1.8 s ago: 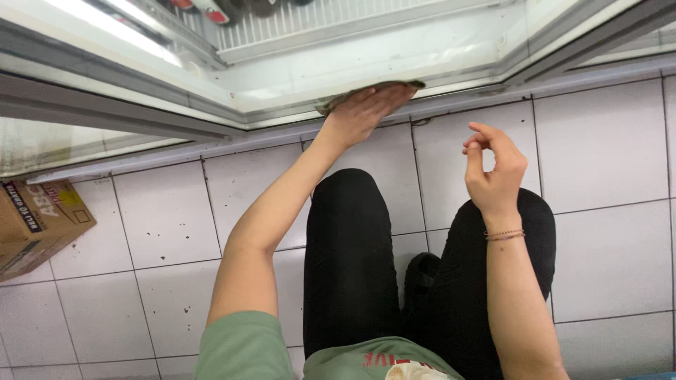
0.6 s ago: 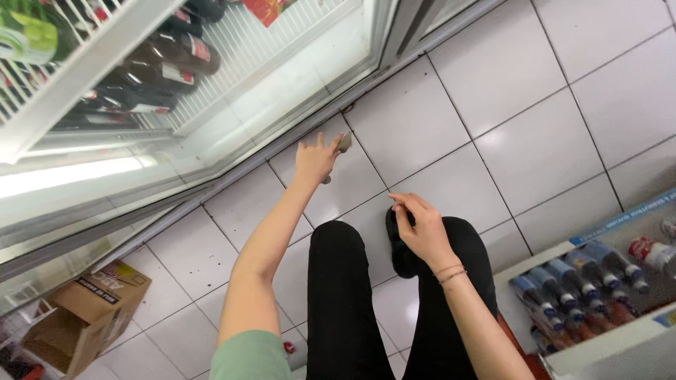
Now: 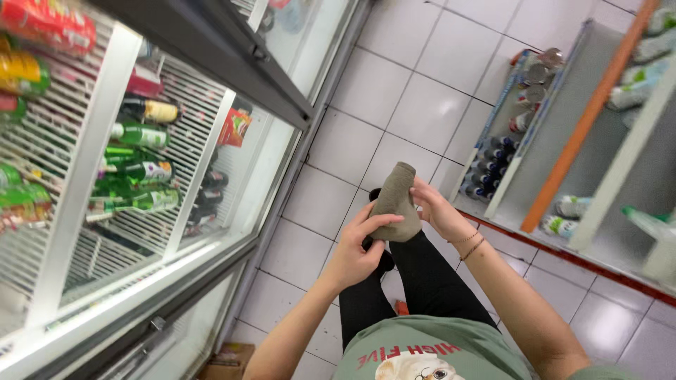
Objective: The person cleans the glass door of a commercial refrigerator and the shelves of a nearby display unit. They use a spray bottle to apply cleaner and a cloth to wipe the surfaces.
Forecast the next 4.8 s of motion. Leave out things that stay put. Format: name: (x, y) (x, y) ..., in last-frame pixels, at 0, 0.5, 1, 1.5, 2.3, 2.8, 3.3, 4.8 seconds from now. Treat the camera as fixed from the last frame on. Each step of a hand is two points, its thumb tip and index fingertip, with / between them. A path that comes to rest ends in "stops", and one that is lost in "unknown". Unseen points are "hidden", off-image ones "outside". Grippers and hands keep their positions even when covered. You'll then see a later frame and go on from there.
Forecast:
olive green cloth: (396, 203) outside outside outside outside hidden hidden hidden
gray checkered cloth: hidden outside outside outside (543, 221) (445, 205) (384, 125) (342, 84)
left hand: (376, 242)/(399, 219) (572, 322)/(582, 245) outside outside (549, 282)/(618, 258) (439, 204)/(446, 175) (370, 99)/(369, 84) (329, 42)/(300, 21)
right hand: (415, 190)/(402, 175) (603, 293)/(606, 265) outside outside (596, 286)/(640, 253) (464, 198)/(494, 188) (403, 67)/(428, 24) (332, 42)/(327, 46)

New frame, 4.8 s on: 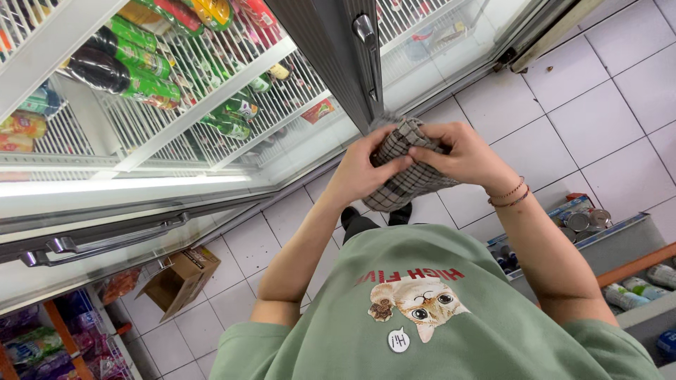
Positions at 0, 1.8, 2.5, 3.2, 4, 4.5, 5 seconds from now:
gray checkered cloth: (407, 167) hidden hidden hidden hidden hidden outside
right hand: (414, 154)/(410, 151) outside unknown

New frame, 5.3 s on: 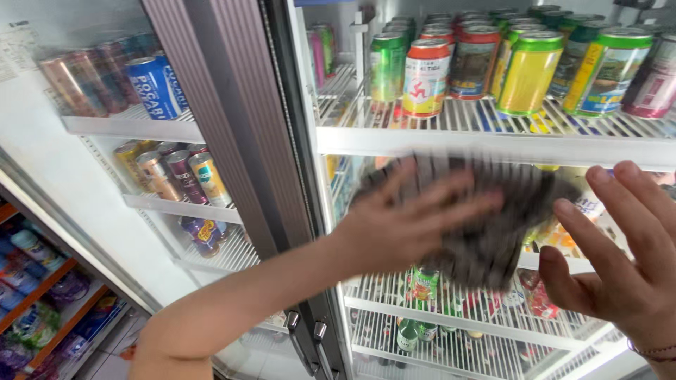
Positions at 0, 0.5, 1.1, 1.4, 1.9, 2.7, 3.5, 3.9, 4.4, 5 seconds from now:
gray checkered cloth: (475, 216) (577, 127) outside outside outside (542, 336) (373, 347) (339, 271) (370, 363) (389, 344)
left hand: (430, 232)/(422, 230) (514, 205)/(527, 186) (663, 255)/(642, 252) outside outside (524, 357)/outside (366, 357)/(391, 362) (355, 295)/(367, 286) outside/(394, 368) (415, 363)/(405, 339)
right hand: (549, 240)/(560, 199) outside outside outside outside outside outside outside outside outside

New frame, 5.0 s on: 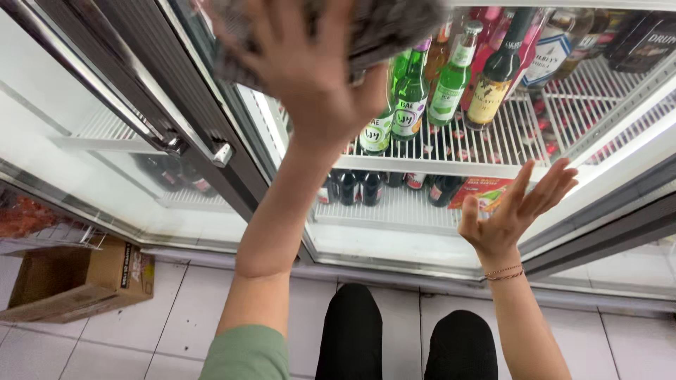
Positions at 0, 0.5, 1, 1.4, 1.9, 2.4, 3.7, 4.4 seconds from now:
gray checkered cloth: (333, 32) (304, 13) (425, 112) outside (479, 251) (410, 239) (345, 221) (400, 231)
left hand: (400, 74)/(374, 12) (365, 57)/(362, 7) (461, 148)/(482, 107) outside (475, 266)/(493, 259) (408, 247)/(429, 243) (355, 241)/(355, 233) (407, 249)/(409, 245)
right hand: (474, 194)/(529, 163) (477, 170)/(540, 147) (475, 176)/(538, 149) (537, 218)/(576, 202) (526, 289)/(550, 281) (455, 267)/(474, 258) (434, 290)/(439, 281) (450, 292)/(460, 278)

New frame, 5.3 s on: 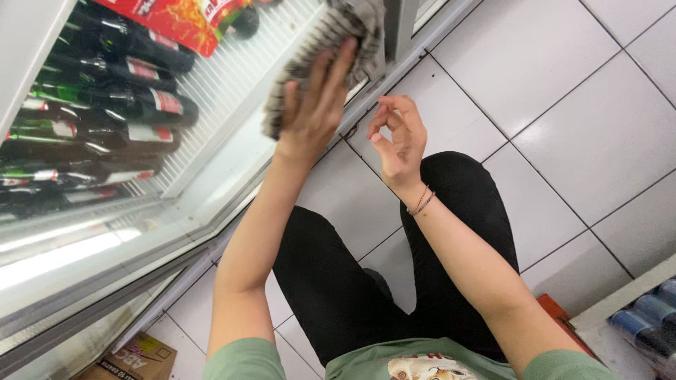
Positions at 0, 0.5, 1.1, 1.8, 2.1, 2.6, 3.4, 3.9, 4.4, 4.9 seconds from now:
gray checkered cloth: (322, 65) (443, 145) hidden hidden hidden hidden hidden hidden hidden hidden
left hand: (332, 82)/(329, 66) (418, 163)/(444, 139) unknown
right hand: (374, 134)/(380, 100) (499, 193)/(550, 140) unknown

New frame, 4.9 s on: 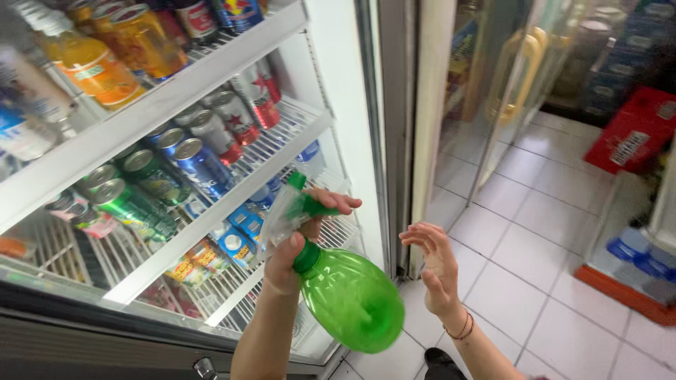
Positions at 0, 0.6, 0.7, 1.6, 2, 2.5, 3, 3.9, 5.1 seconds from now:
green spray bottle: (340, 290) (425, 54) (418, 43) (297, 305) (377, 244) (405, 271) (405, 316) outside outside
left hand: (315, 242)/(329, 201) (422, 21)/(382, 0) (417, 12)/outside (248, 274)/(214, 289) (378, 227)/(351, 229) (403, 257)/(382, 259) (393, 295)/(383, 301) (337, 371)/(333, 378) outside
right hand: (425, 271)/(417, 227) (374, 157)/(379, 83) (367, 156)/(364, 84) (299, 364)/(245, 304) (380, 308)/(354, 266) (418, 323)/(387, 288) (419, 366)/(390, 331) outside outside

